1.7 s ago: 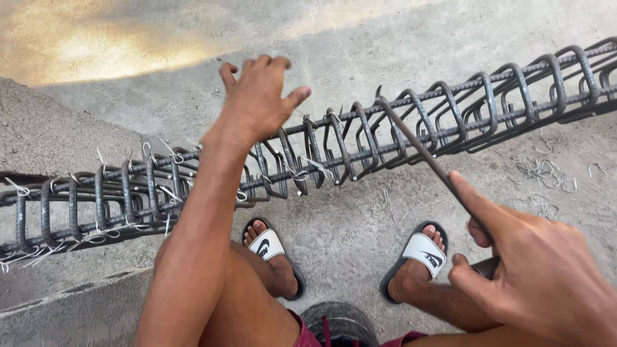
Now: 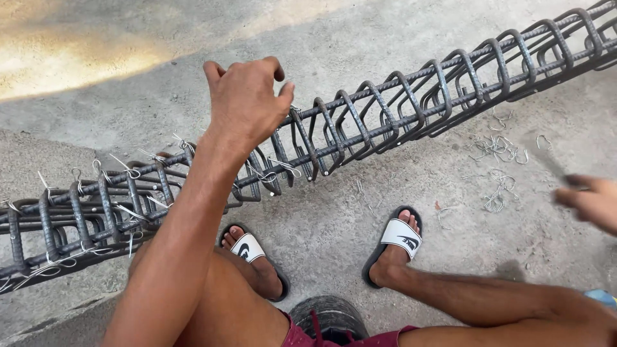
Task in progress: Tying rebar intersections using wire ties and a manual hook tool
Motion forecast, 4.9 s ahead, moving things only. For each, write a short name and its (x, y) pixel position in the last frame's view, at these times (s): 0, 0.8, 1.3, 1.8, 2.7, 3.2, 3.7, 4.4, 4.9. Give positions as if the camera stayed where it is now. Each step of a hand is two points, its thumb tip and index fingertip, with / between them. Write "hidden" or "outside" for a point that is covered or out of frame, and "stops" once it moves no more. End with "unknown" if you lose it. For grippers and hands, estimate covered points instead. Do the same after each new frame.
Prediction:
steel rebar tying hook with T-handle: (564, 175) (462, 207) (455, 208) (424, 195) (442, 257) (446, 232) (458, 221) (432, 225) (495, 204)
looped silver wire tie: hidden hidden hidden hidden hidden hidden (314, 226) (303, 222) (307, 275)
left hand: (293, 87)/(281, 82) (280, 110)/(259, 99) (297, 105)/(278, 105) (313, 104)/(299, 109) (341, 256)/(315, 239) (319, 215)/(322, 215) (308, 215)/(299, 212) (305, 224)/(301, 224) (311, 229)/(305, 229)
right hand: (541, 200)/(550, 191) (459, 224)/(463, 224) (464, 222)/(468, 227) (430, 214)/(433, 206) (493, 275)/(447, 260) (471, 241)/(462, 232) (478, 232)/(475, 224) (452, 241)/(457, 239) (545, 223)/(508, 198)

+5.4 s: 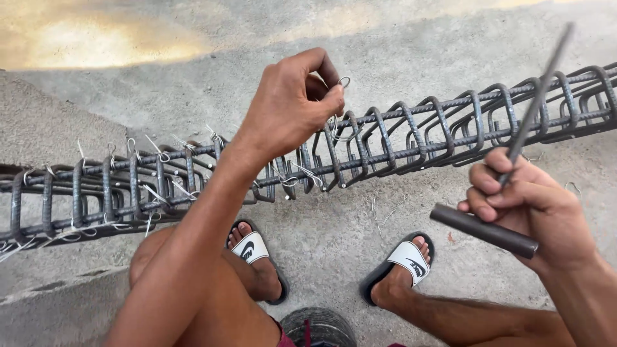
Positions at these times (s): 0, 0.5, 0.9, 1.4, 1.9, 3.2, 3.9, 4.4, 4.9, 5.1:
steel rebar tying hook with T-handle: (523, 135) (489, 120) (427, 150) (408, 153) (387, 166) (458, 152) (521, 144) (502, 156) (509, 129) (459, 125)
looped silver wire tie: (337, 108) (344, 101) (336, 101) (335, 104) (335, 104) (337, 105) (336, 105) (338, 106) (346, 117) (373, 127)
left hand: (339, 99)/(334, 96) (351, 78)/(343, 77) (342, 81)/(337, 80) (337, 81)/(335, 79) (337, 80)/(334, 78) (337, 85)/(335, 84) (336, 86)/(335, 83) (338, 85)/(337, 85) (350, 99)/(346, 97) (378, 106)/(378, 106)
right hand: (504, 203)/(508, 170) (482, 167)/(462, 135) (440, 168)/(415, 175) (417, 170)/(397, 172) (399, 183)/(381, 190) (462, 170)/(458, 191) (517, 159)/(498, 174) (509, 166)/(489, 183) (497, 145)/(487, 159) (445, 139)/(432, 150)

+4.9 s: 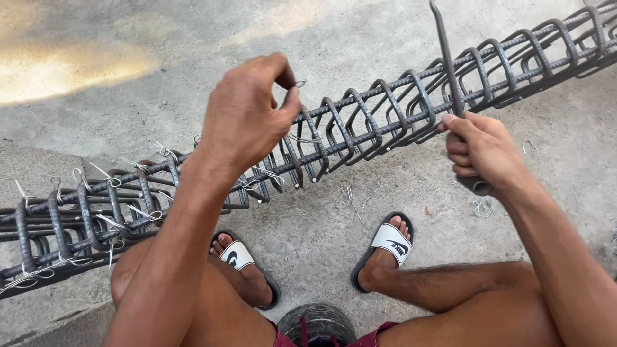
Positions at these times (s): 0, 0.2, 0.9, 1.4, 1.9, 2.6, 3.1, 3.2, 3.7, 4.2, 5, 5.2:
steel rebar tying hook with T-handle: (457, 101) (408, 105) (376, 95) (399, 98) (403, 100) (382, 118) (376, 159) (376, 158) (376, 159) (373, 155) (373, 143) (373, 135)
looped silver wire tie: (292, 114) (319, 120) (361, 114) (362, 138) (366, 120) (371, 143) (372, 173) (372, 173) (379, 183) (380, 184) (375, 168) (374, 162)
left hand: (294, 94)/(289, 94) (322, 98)/(320, 98) (359, 120)/(354, 109) (357, 119)/(368, 128) (348, 117)/(350, 144) (351, 134)/(338, 178) (358, 170)/(325, 193) (357, 174)/(325, 197) (366, 179)/(328, 200) (368, 180)/(331, 202) (367, 167)/(340, 197) (366, 163)/(342, 195)
right hand: (449, 118)/(442, 133) (396, 121)/(387, 133) (362, 130)/(356, 130) (376, 134)/(375, 121) (388, 119)/(376, 118) (395, 139)/(400, 172) (388, 174)/(410, 194) (390, 176)/(412, 196) (393, 176)/(391, 204) (392, 183)/(397, 205) (396, 168)/(390, 174) (392, 160)/(392, 164)

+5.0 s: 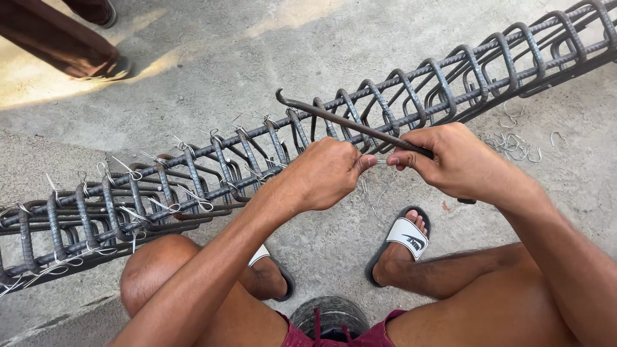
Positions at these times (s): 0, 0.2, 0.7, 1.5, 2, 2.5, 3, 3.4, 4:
steel rebar tying hook with T-handle: (380, 136) (379, 127) (381, 121) (376, 128) (373, 130) (371, 120) (375, 107) (384, 99) (377, 103)
looped silver wire tie: (381, 162) (380, 155) (377, 139) (380, 146) (376, 140) (389, 128) (394, 124) stops
left hand: (372, 160)/(345, 191) (372, 156)/(347, 189) (362, 129)/(341, 166) (370, 144)/(362, 164) (361, 136)/(354, 172) (363, 132)/(359, 168) (368, 132)/(366, 163) (372, 127)/(368, 161) (375, 125)/(369, 161)
right hand: (403, 162)/(397, 168) (399, 154)/(399, 157) (393, 150)/(400, 161) (391, 155)/(388, 149) (386, 152)/(387, 135) (384, 143)/(399, 96) (386, 138)/(381, 115) (405, 113)/(375, 117) (401, 118)/(371, 110)

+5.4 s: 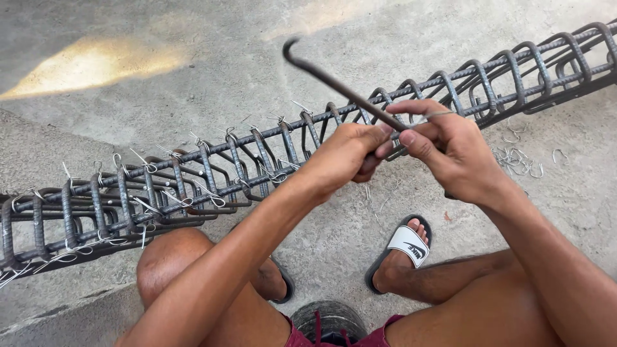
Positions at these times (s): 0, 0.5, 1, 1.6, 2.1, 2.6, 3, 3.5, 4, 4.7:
steel rebar tying hook with T-handle: (378, 113) (391, 100) (381, 131) (375, 143) (373, 149) (373, 150) (377, 152) (382, 164) (418, 127) (396, 108)
looped silver wire tie: (410, 126) (391, 113) (399, 133) (398, 142) (400, 145) (395, 156) (396, 157) (397, 165) (354, 89) (412, 121)
left hand: (383, 126)/(380, 154) (373, 117)/(378, 137) (373, 135)/(364, 163) (396, 116)/(359, 164) (389, 125)/(352, 163) (392, 128)/(348, 170) (393, 136)/(347, 173) (363, 142)/(356, 188) (337, 97)/(336, 133) (392, 142)/(381, 172)
right hand: (402, 138)/(392, 122) (425, 110)/(391, 122) (419, 124)/(397, 161) (412, 129)/(397, 176) (413, 131)/(399, 181) (406, 143)/(405, 186) (406, 145)/(409, 187) (413, 163)/(421, 199) (440, 151)/(460, 182) (421, 130)/(398, 128)

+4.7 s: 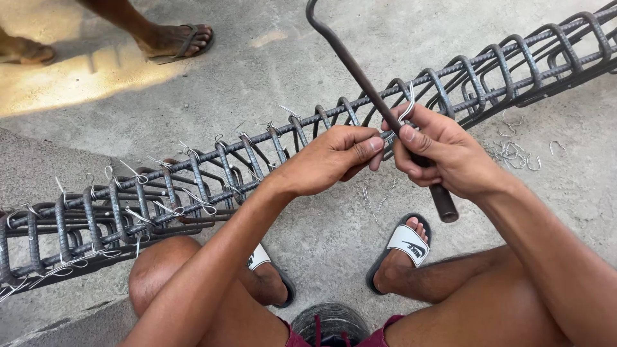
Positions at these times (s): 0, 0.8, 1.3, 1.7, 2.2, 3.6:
steel rebar tying hook with T-handle: (383, 108) (378, 117) (375, 118) (377, 114) (378, 106) (406, 98)
left hand: (380, 142)/(372, 171) (383, 144)/(364, 175) (382, 143)/(362, 173) (382, 134)/(359, 164) (385, 136)/(363, 163) (377, 139)/(352, 161)
right hand: (408, 129)/(386, 128) (402, 138)/(367, 123) (400, 144)/(378, 127) (400, 140)/(381, 114) (400, 125)/(382, 107) (420, 94)/(394, 103)

